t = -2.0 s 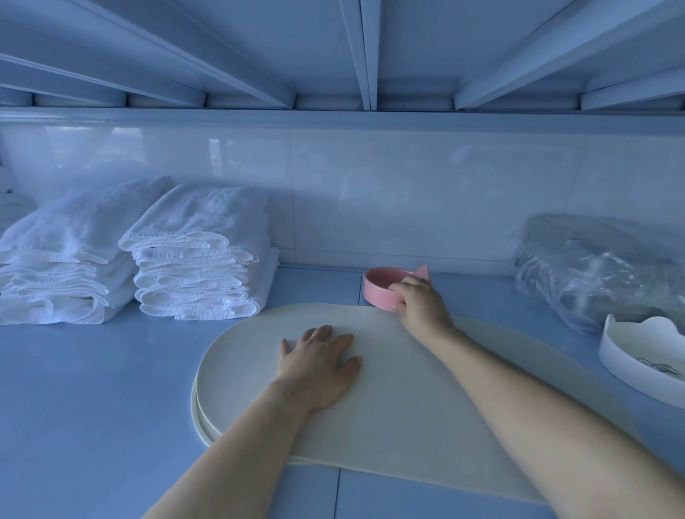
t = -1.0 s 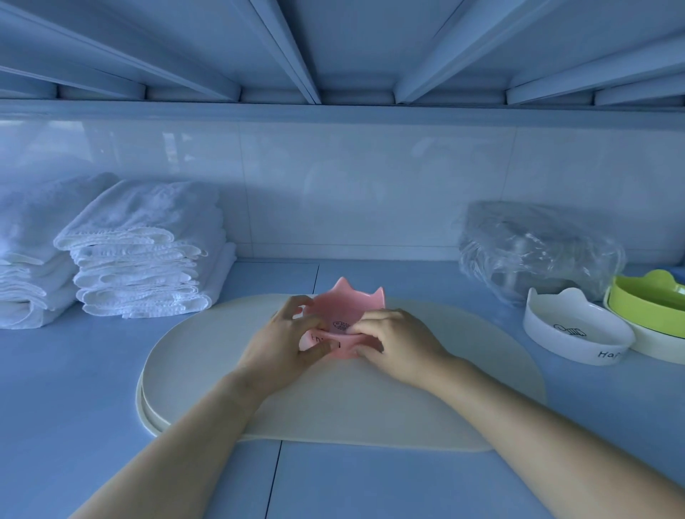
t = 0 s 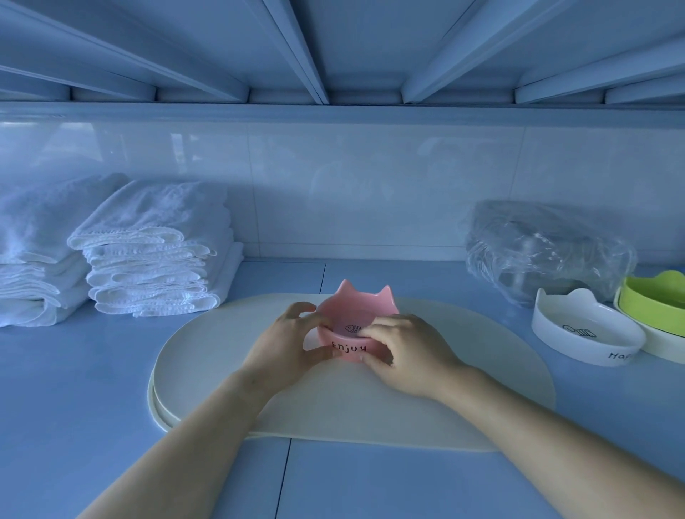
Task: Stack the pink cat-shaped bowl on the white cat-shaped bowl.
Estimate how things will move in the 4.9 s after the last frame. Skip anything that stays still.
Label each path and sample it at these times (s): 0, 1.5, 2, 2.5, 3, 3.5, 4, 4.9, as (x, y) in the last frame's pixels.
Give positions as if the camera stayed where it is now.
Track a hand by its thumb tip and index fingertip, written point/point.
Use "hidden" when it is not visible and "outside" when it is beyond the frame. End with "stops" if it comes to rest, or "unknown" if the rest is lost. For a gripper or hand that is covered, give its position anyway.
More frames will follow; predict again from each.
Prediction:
pink cat-shaped bowl: (358, 322) (579, 302) (570, 304) (570, 305) (569, 307) (576, 308) (574, 308) (572, 304)
left hand: (339, 350)/(333, 325) (615, 330)/(619, 313) (602, 330)/(607, 315) (613, 343)/(612, 317) (618, 351)/(603, 322) (622, 355)/(619, 323) (615, 356)/(610, 322) (603, 355)/(604, 310)
right hand: (359, 347)/(355, 336) (644, 343)/(632, 323) (630, 339)/(620, 321) (628, 350)/(623, 326) (627, 356)/(626, 328) (633, 353)/(633, 333) (632, 360)/(625, 329) (629, 354)/(619, 319)

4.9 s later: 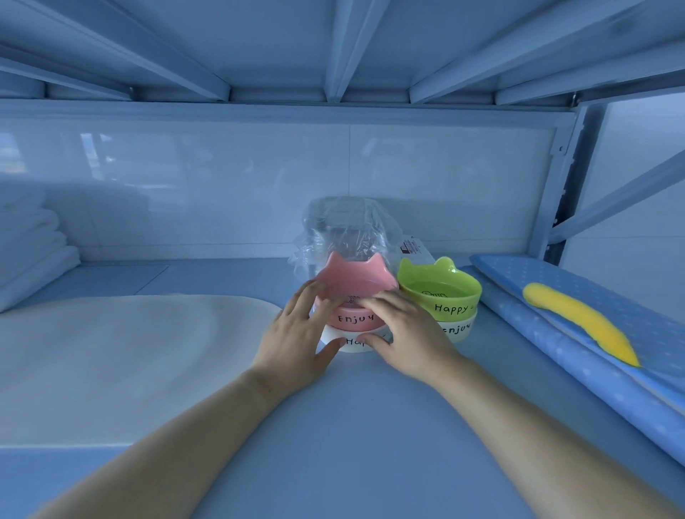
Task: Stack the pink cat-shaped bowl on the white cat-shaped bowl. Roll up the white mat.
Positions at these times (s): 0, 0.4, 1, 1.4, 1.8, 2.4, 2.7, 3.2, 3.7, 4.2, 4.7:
white oval mat: (102, 364) (102, 364) (102, 364) (102, 364) (70, 372) (41, 375) (19, 379) (73, 374) (73, 374) (73, 374) (76, 366)
left hand: (341, 339)/(342, 297) (283, 334)/(282, 287) (39, 396)/(59, 370) outside outside outside outside (92, 348)/(121, 323) (104, 340)/(123, 316) (122, 333)/(137, 305) (120, 328)/(121, 292)
right hand: (357, 336)/(357, 304) (333, 344)/(327, 317) (87, 383)/(85, 358) outside outside outside outside (82, 363)/(126, 339) (151, 325)/(175, 310) (194, 308)/(208, 297) (197, 274)/(198, 272)

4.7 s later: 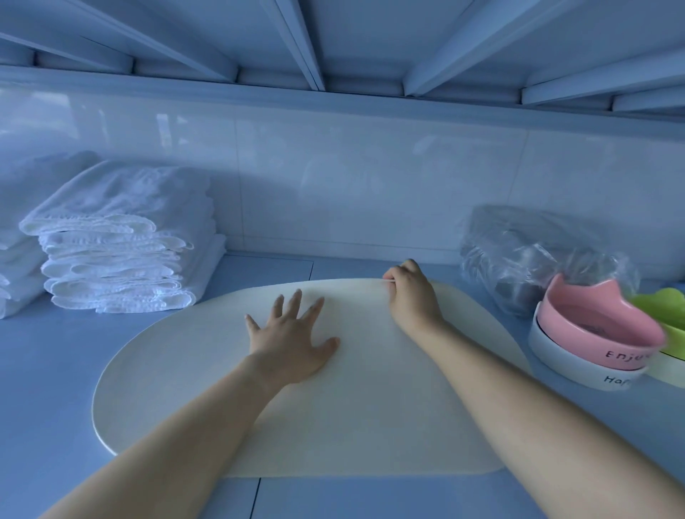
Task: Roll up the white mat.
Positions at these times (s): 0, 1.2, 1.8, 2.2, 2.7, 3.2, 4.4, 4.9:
white oval mat: (321, 375) (320, 378) (318, 390) (329, 384) (345, 383) (392, 372) (395, 367) (404, 370)
left hand: (335, 335)/(320, 294) (235, 421)/(262, 395) (126, 467)/(162, 430) (108, 424)/(157, 416) (199, 332)/(240, 341) (413, 382)/(438, 376) (336, 413)/(374, 364) (375, 470)/(392, 410)
right hand: (394, 282)/(388, 278) (288, 395)/(284, 383) (265, 414)/(262, 408) (267, 415)/(264, 410) (328, 374)/(320, 368) (467, 390)/(452, 379) (434, 401)/(385, 380) (427, 449)/(425, 433)

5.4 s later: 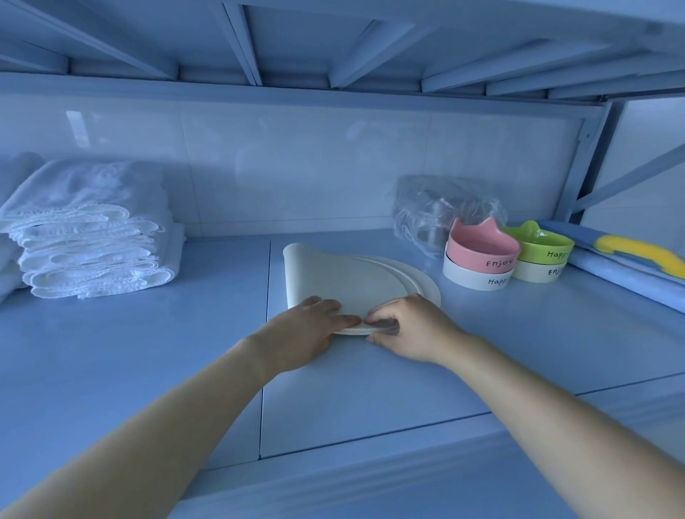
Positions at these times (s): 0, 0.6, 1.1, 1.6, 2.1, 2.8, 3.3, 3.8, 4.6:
white oval mat: (355, 289) (353, 282) (352, 270) (349, 264) (350, 256) stops
left hand: (329, 328)/(361, 308) (315, 311)/(354, 295) (318, 281)/(344, 266) (318, 282)/(346, 275) (326, 277)/(348, 267) (341, 283)/(344, 265) (343, 282)/(341, 263) (341, 277)/(348, 272) (327, 268)/(327, 253)
right hand: (367, 336)/(364, 321) (381, 308)/(362, 299) (364, 295)/(377, 296) (368, 280)/(367, 283) (384, 265)/(369, 271) (374, 273)/(363, 265) (363, 277)/(364, 272) (365, 274)/(356, 270) (364, 268)/(366, 268)

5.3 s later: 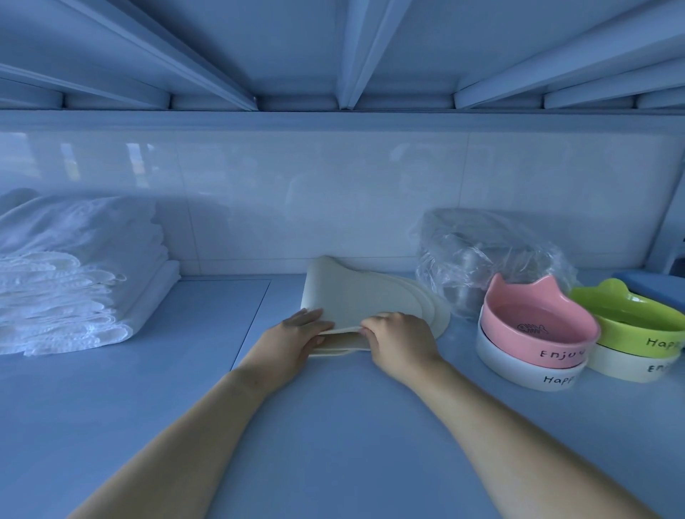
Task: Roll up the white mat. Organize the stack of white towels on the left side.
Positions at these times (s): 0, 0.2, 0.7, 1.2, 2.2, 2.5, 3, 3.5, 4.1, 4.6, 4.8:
left hand: (318, 330)/(334, 319) (315, 334)/(335, 324) (326, 347)/(341, 327) (244, 332)/(253, 304) outside outside outside outside outside outside outside
right hand: (363, 325)/(369, 335) (365, 332)/(372, 343) (348, 343)/(364, 349) (286, 326)/(284, 313) (8, 362)/(8, 345) (25, 332)/(20, 304) (29, 337)/(17, 293) outside outside outside outside

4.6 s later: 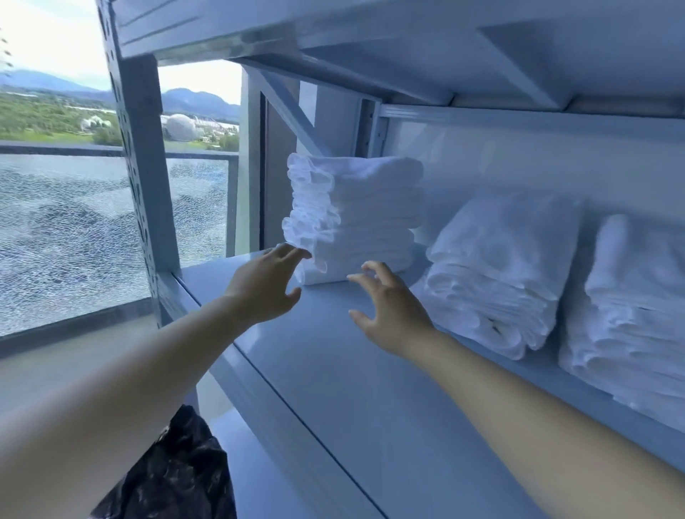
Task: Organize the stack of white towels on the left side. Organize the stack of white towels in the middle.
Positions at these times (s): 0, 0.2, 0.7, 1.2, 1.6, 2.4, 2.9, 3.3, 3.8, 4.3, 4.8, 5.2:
tall stack of white towels: (353, 218) (353, 218) (346, 218) (328, 221) (285, 227) stops
loosely folded stack of white towels: (498, 274) (498, 274) (498, 274) (498, 274) (498, 274) (498, 274) (503, 269) (492, 268) (433, 277) (391, 295) stops
left hand: (299, 284)/(309, 251) (296, 283)/(307, 247) (293, 265)/(320, 245) (275, 275)/(296, 260) (218, 303)/(246, 283) (413, 308)/(432, 279) (444, 304)/(490, 259) (436, 303)/(473, 275) (364, 311)/(402, 286) (277, 316)/(329, 291) (332, 328)/(360, 261) (339, 321)/(393, 260)
right hand: (351, 308)/(350, 273) (338, 295)/(340, 258) (341, 275)/(345, 232) (323, 276)/(327, 246) (280, 291)/(283, 257) (473, 325)/(475, 274) (504, 327)/(496, 274) (510, 322)/(482, 289) (434, 351)/(413, 312) (432, 334)/(420, 278) (430, 302)/(429, 245) (416, 290)/(414, 248)

